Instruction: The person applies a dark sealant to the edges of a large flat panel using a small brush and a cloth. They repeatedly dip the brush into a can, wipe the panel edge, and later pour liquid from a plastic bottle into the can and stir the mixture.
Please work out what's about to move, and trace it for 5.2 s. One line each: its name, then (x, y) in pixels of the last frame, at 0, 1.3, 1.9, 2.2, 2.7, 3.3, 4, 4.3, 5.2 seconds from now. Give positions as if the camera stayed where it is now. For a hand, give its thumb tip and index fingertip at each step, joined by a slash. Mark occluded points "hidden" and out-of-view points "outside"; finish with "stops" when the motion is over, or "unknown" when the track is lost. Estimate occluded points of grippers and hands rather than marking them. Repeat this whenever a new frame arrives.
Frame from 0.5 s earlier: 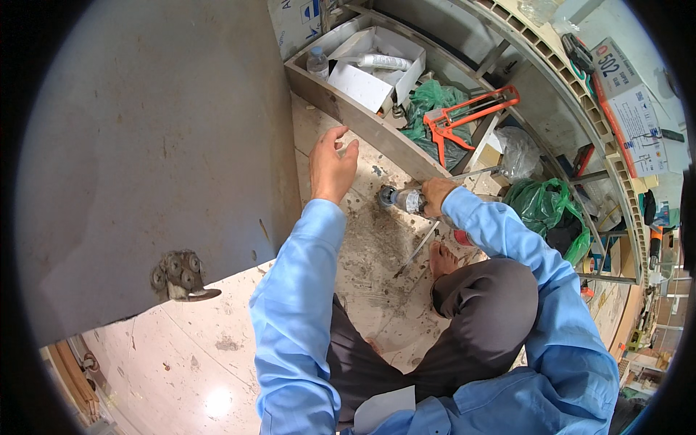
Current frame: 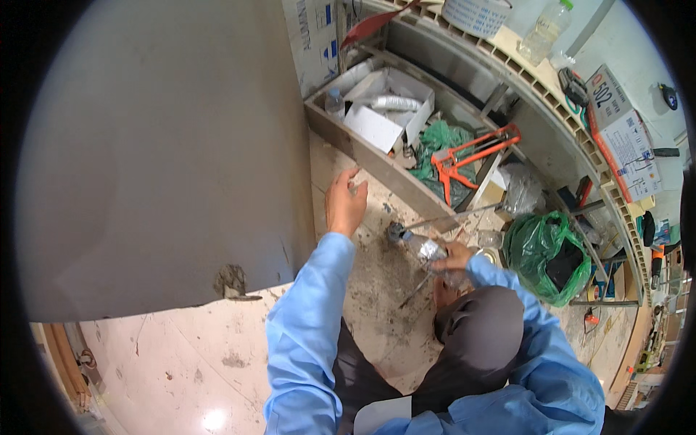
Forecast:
clear plastic bottle with blue cap: (431, 252) (412, 145) stops
small cup of dark sealant: (395, 233) (392, 236) (414, 211) (416, 205) stops
long gray stirring stick: (452, 215) (452, 215) (473, 208) (498, 177) (511, 154) (505, 150) (503, 144) (505, 145) (498, 148)
left hand: (364, 183)/(355, 170) (395, 252)/(377, 229) (416, 224)/(403, 205) (418, 219)/(404, 193) stops
right hand: (430, 268)/(430, 244) (421, 233)/(420, 230) (433, 210)/(430, 205) (446, 196)/(443, 195) (445, 178)/(442, 182) (442, 182)/(441, 186) stops

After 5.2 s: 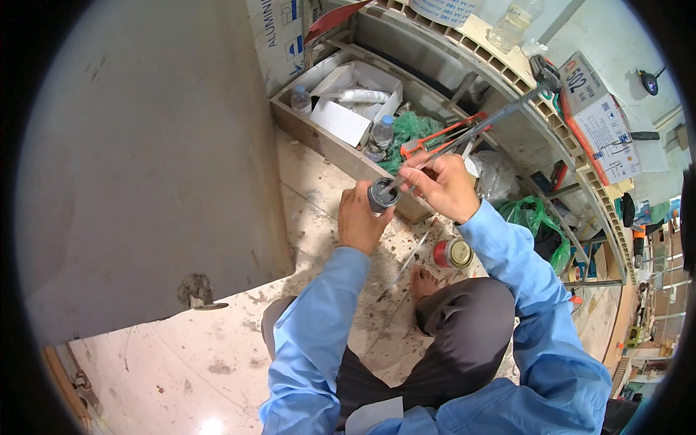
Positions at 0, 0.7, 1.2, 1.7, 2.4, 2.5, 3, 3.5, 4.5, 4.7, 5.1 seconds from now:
long gray stirring stick: (468, 136) (475, 131) (472, 131) (469, 132) (473, 126) (459, 125) (460, 124) (458, 124) (467, 125) (460, 121) (455, 120)

